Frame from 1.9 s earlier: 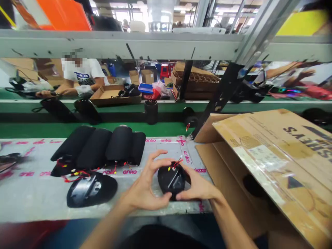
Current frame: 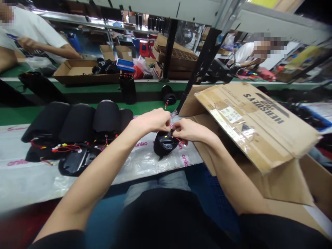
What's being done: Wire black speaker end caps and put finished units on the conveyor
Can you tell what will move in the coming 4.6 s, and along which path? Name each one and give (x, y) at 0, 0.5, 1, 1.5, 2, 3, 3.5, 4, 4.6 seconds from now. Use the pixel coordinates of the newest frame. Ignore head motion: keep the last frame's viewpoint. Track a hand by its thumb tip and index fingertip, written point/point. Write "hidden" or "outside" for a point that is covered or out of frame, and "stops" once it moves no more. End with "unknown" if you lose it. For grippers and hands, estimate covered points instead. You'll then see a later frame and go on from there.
black cylindrical speaker body with wires: (166, 143) (165, 142) (166, 141) (163, 133) (167, 131) (167, 130) (163, 129) (166, 130) (166, 131)
round black speaker end cap with strap: hidden hidden hidden (187, 136) (177, 141) (183, 127) stops
left hand: (166, 129)/(163, 134) (166, 129)/(166, 132) (171, 154)/(163, 129) (169, 142)/(167, 134) (174, 130)/(173, 128) (174, 126)/(175, 125) (166, 129)/(165, 128) (171, 126)/(173, 127) (171, 127)/(173, 128)
right hand: (174, 136)/(176, 139) (174, 135)/(174, 137) (201, 139)/(207, 134) (189, 139)/(192, 134) (172, 148)/(176, 136) (187, 132)/(183, 117) (186, 130)/(181, 116) (184, 135)/(185, 116) (182, 137)/(181, 117)

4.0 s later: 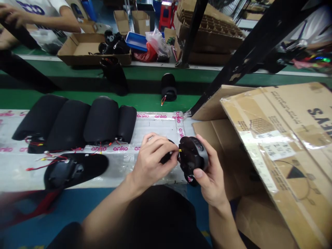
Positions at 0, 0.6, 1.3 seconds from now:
round black speaker end cap with strap: (192, 156) (191, 157) (166, 151)
left hand: (175, 149)/(178, 152) (176, 150)/(178, 152) (157, 148)/(164, 137)
right hand: (192, 168)/(198, 139) (187, 173)/(192, 139) (166, 168)/(173, 137)

